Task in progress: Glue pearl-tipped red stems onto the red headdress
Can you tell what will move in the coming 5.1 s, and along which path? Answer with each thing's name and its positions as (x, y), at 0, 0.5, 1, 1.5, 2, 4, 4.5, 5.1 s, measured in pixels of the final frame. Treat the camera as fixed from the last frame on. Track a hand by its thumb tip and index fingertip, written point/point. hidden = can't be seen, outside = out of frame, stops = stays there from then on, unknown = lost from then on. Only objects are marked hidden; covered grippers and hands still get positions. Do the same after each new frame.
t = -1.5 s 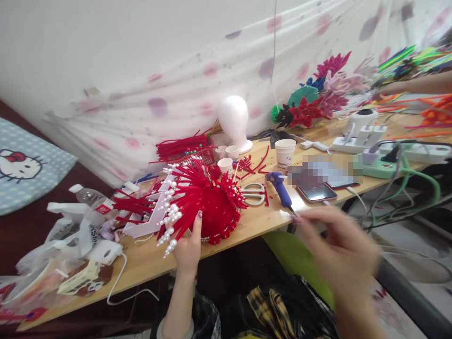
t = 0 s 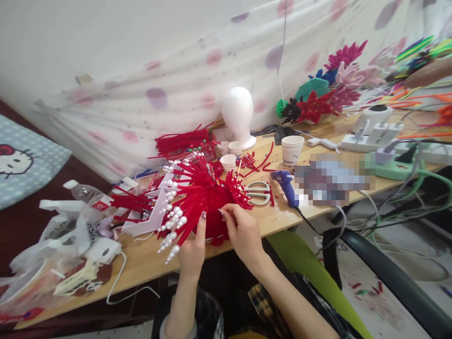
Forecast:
red headdress with pearl-tipped stems: (205, 202) (207, 204) (208, 204) (209, 203) (209, 201) (207, 204) (203, 211) (208, 205)
left hand: (203, 218)/(197, 210) (202, 217)/(197, 212) (202, 216)/(195, 210) (202, 217)/(193, 210) (198, 216)/(194, 211) (207, 223)/(205, 215) (190, 215)/(181, 201) (203, 210)/(197, 196)

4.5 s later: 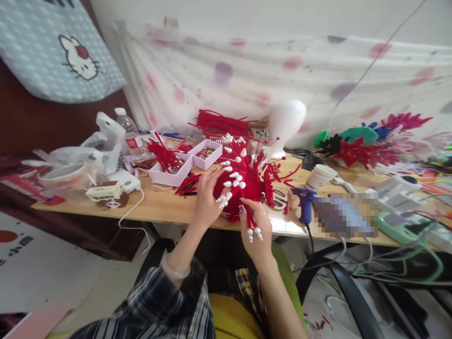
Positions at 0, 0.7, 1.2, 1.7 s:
red headdress with pearl-tipped stems: (242, 188) (244, 185) (242, 182) (238, 178)
left hand: (226, 186)/(226, 171) (233, 189)/(232, 175) (234, 190)/(231, 173) (234, 194)/(230, 172)
right hand: (243, 210)/(240, 201) (244, 203)/(243, 193) (238, 201)/(247, 187) (242, 183)/(250, 174)

